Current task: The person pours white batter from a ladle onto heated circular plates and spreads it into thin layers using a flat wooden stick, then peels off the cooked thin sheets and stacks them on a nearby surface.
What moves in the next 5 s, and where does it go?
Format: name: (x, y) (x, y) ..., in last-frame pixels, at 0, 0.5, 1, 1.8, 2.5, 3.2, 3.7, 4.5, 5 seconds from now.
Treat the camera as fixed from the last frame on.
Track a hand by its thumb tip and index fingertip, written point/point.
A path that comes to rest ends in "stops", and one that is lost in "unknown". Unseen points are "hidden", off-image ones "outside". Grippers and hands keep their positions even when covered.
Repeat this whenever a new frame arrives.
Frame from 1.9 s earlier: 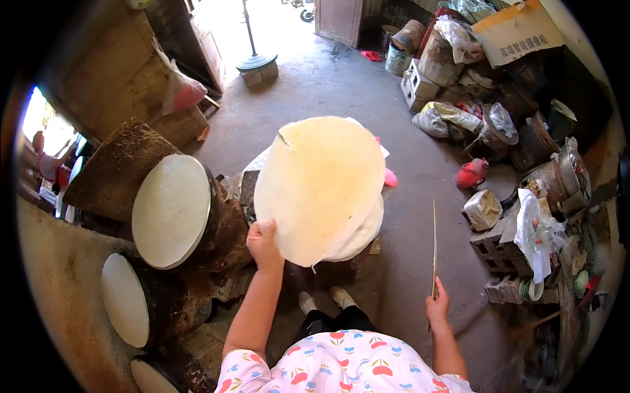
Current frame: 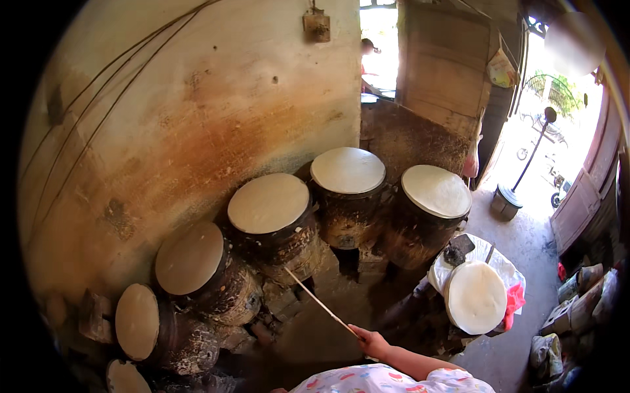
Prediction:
flat wooden spreading stick: (325, 308) (280, 313) (291, 316) (279, 333) (226, 367) (236, 359) (253, 367) (388, 306) (472, 354)
thin round cooked sheet: (127, 379) (127, 379) (127, 379) (127, 379) (127, 379) outside (94, 377) (297, 326) (482, 283)
left hand: (283, 362)/(287, 365) (262, 359)/(267, 363) (269, 360)/(273, 363) outside outside outside unknown
right hand: (359, 340)/(351, 323) (326, 340)/(313, 326) (333, 338)/(320, 324) (327, 340)/(311, 334) (266, 374)/(247, 369) (284, 374)/(268, 367) (304, 385)/(288, 377) (415, 345)/(410, 329) (449, 386)/(460, 376)

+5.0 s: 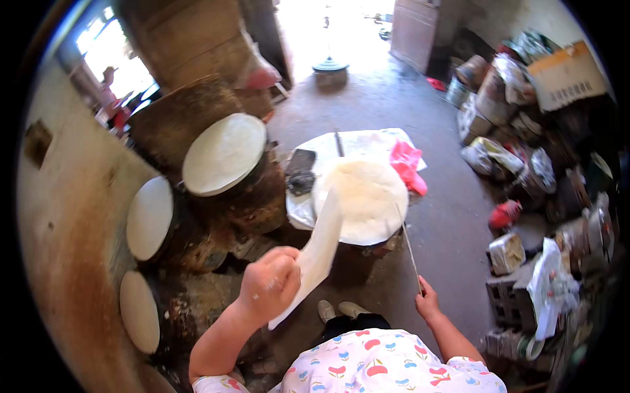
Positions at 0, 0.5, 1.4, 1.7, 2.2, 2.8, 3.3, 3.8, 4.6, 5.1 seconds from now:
flat wooden spreading stick: (409, 251) (444, 299) (404, 246) (321, 239) (251, 371) outside outside outside outside outside
thin round cooked sheet: (313, 255) (363, 192) (361, 201) (361, 201) hidden hidden hidden hidden hidden hidden
left hand: (295, 269)/(292, 271) (314, 202)/(315, 199) (323, 259)/(326, 261) (303, 352)/(307, 351) outside outside outside outside outside unknown
right hand: (418, 295)/(419, 277) (427, 341)/(437, 326) (419, 291)/(419, 273) (369, 263)/(356, 253) (293, 354)/(276, 360) outside outside outside outside outside

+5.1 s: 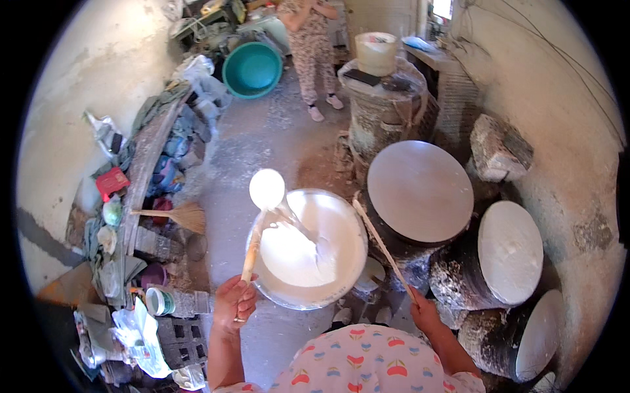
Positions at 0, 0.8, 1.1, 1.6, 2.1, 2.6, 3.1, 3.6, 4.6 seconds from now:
flat wooden spreading stick: (383, 248) (367, 257) (360, 248) (439, 195) (460, 230) (456, 209) (463, 209) (427, 176) (432, 190)
metal ladle with wooden handle: (254, 246) (249, 276) (280, 265) (414, 187) (419, 180) (416, 142) (400, 168) (383, 163) (380, 171)
left hand: (243, 282)/(253, 278) (251, 314)/(255, 316) (275, 299)/(278, 304) (402, 235)/(405, 235) (392, 205)/(394, 189) (395, 184)/(399, 171) (381, 200)/(382, 204) (363, 200)/(363, 204) (363, 209)/(369, 210)
right hand: (412, 305)/(411, 287) (405, 306)/(397, 287) (406, 301)/(395, 283) (448, 267)/(452, 242) (451, 289)/(461, 265) (450, 261)/(456, 240) (448, 258)/(457, 237) (426, 222)/(429, 203) (441, 232)/(441, 210)

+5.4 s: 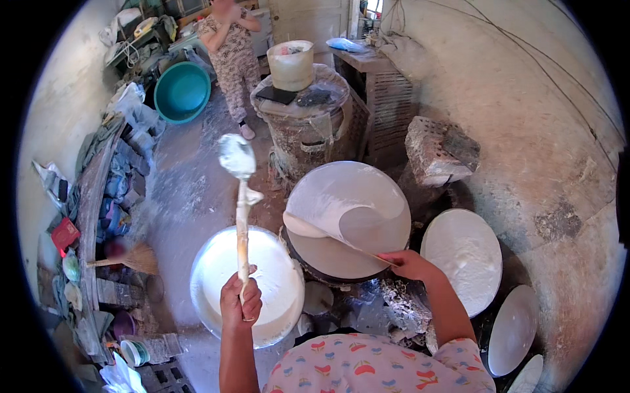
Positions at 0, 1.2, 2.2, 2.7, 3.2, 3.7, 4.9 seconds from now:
flat wooden spreading stick: (340, 241) (354, 264) (347, 275) (350, 287) (362, 273) (381, 213) (371, 244)
metal ladle with wooden handle: (242, 224) (247, 267) (220, 272) (230, 266) (207, 262) (210, 270) (290, 252)
left hand: (241, 278)/(255, 270) (247, 310)/(256, 302) (215, 310)/(225, 303) (216, 305)/(227, 298) (203, 304)/(216, 296) (209, 317)/(220, 309) (276, 293)/(282, 292)
right hand: (393, 266)/(378, 252) (398, 293)/(386, 277) (364, 331)/(358, 311) (377, 336)/(372, 320) (389, 321)/(383, 307) (401, 264)/(400, 246) (388, 284)/(384, 260)

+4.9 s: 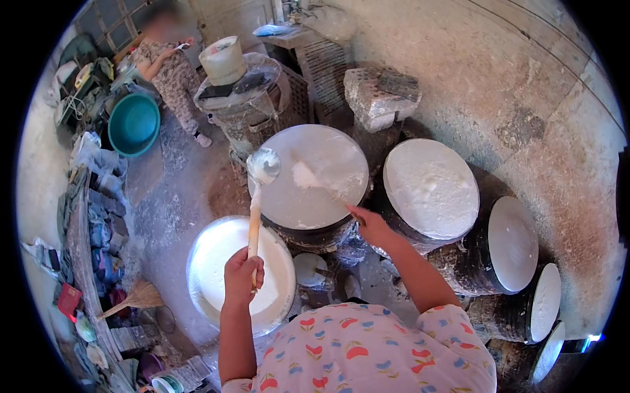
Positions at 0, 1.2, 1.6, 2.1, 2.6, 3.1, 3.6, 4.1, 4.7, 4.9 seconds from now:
flat wooden spreading stick: (333, 195) (309, 229) (332, 192) (330, 232) (340, 238) (325, 243) (309, 245) (310, 262) (493, 239) (524, 251)
metal ladle with wooden handle: (255, 218) (217, 273) (216, 293) (262, 316) (239, 295) (162, 320) (213, 330) (221, 310) (489, 241) (526, 243)
left hand: (255, 261)/(260, 258) (223, 323)/(232, 309) (220, 329)/(226, 321) (263, 328)/(264, 329) (240, 310)/(243, 311) (191, 369)/(192, 355) (220, 358)/(226, 354) (226, 341)/(230, 336) (466, 290)/(466, 295) (508, 277)/(508, 278)
right hand: (363, 227)/(350, 205) (356, 258)/(342, 238) (362, 223)/(354, 201) (355, 292)/(348, 269) (374, 298)/(368, 279) (370, 293)/(360, 276) (364, 294)/(352, 278) (364, 314)/(351, 298) (486, 302)/(497, 282) (506, 310)/(520, 291)

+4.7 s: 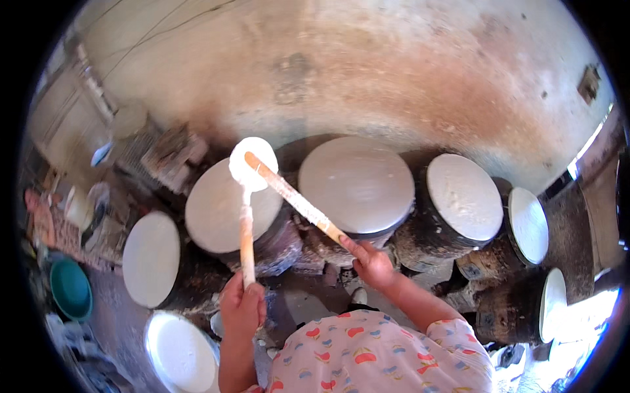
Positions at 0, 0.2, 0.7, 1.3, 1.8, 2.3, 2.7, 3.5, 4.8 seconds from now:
flat wooden spreading stick: (303, 204) (372, 180) (405, 206) (397, 190) (402, 185) (348, 193) (357, 175) (363, 194) (387, 200)
metal ladle with wooden handle: (246, 226) (335, 182) (353, 169) (346, 138) (335, 152) (322, 160) (307, 146) (299, 162) (312, 184)
left hand: (255, 286)/(258, 290) (334, 232)/(335, 233) (330, 198)/(332, 180) (329, 177)/(334, 169) (309, 181)/(318, 180) (302, 196)/(308, 198) (287, 184)/(301, 182) (288, 201)/(296, 197) (310, 231)/(314, 222)
right hand: (359, 262)/(344, 240) (406, 248)/(401, 221) (416, 268)/(417, 244) (403, 245)/(405, 223) (400, 239)/(403, 218) (375, 235)/(368, 213) (382, 221)/(376, 202) (400, 221)/(388, 205) (419, 227)/(407, 211)

